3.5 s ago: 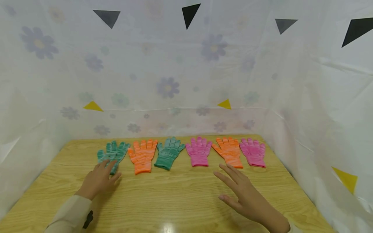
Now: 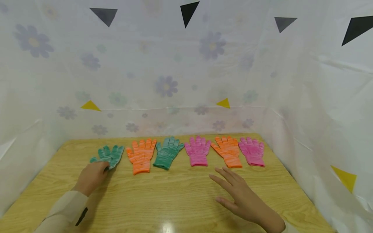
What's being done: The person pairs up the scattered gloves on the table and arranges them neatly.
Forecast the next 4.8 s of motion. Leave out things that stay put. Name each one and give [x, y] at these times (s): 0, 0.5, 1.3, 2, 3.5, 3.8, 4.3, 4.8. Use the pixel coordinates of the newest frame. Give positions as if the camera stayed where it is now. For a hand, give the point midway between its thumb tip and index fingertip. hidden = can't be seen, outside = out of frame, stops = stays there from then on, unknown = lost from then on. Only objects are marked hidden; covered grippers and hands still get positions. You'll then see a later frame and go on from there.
green knit glove: [108, 159] [109, 164] [112, 172] [113, 178] [130, 197] [137, 197] [141, 200] [143, 206]
left hand: [110, 171] [111, 178] [110, 184] [113, 191] [127, 217] [135, 218] [145, 223] [151, 232]

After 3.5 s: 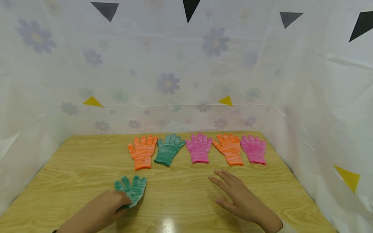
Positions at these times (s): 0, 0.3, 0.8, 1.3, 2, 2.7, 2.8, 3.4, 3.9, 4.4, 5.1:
green knit glove: [131, 194] [138, 194] [142, 197] [143, 202] stops
left hand: [128, 212] [136, 214] [146, 219] [151, 228] [151, 229] [153, 222] [153, 222] [142, 196] [127, 188] [122, 186] [119, 185]

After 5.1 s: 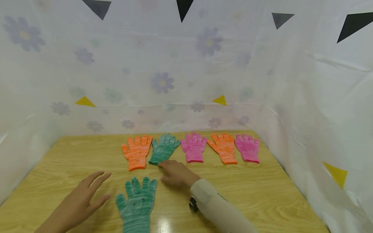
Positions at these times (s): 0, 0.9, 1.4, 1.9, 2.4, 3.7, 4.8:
green knit glove: [163, 150] [165, 153] hidden hidden [167, 157] [154, 163] [144, 167]
left hand: [113, 185] [102, 183] [99, 185] [99, 185] [101, 185] [100, 188] [97, 188]

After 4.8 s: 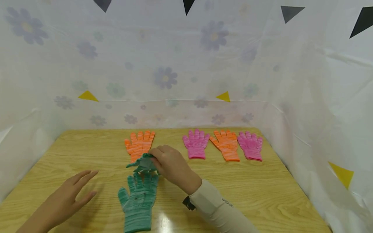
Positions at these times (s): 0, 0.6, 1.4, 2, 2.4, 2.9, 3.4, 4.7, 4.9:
green knit glove: [145, 163] [142, 160] [135, 179] [139, 188] [139, 194] [139, 197] stops
left hand: [99, 183] [99, 184] [98, 187] [98, 188] [99, 189] [100, 189] [100, 190] [103, 190] [103, 190]
right hand: [151, 158] [148, 157] [141, 179] [136, 213] [134, 229] outside [133, 232] [143, 205] [141, 205]

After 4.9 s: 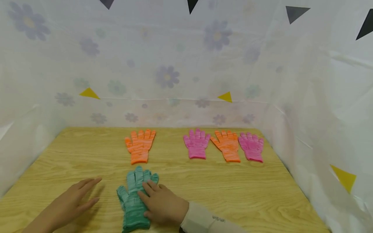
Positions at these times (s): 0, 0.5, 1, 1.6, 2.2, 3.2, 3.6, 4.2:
left hand: [103, 189] [106, 188] [112, 184] [119, 178] [121, 172] [135, 158] [142, 156] [147, 161]
right hand: [141, 205] [133, 210] [138, 206] [164, 192] [193, 179] [229, 181] [239, 179] [240, 176]

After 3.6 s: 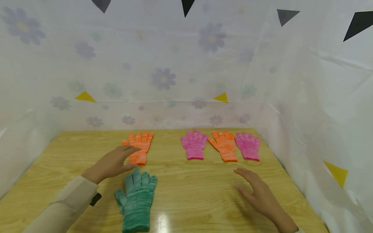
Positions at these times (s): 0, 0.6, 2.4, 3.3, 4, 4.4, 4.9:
orange knit glove: [139, 147] [139, 147] [137, 147] [136, 147] [136, 144] [141, 143] [151, 145]
left hand: [140, 158] [145, 164] [144, 160] [141, 160] [140, 158] [139, 154] [147, 150]

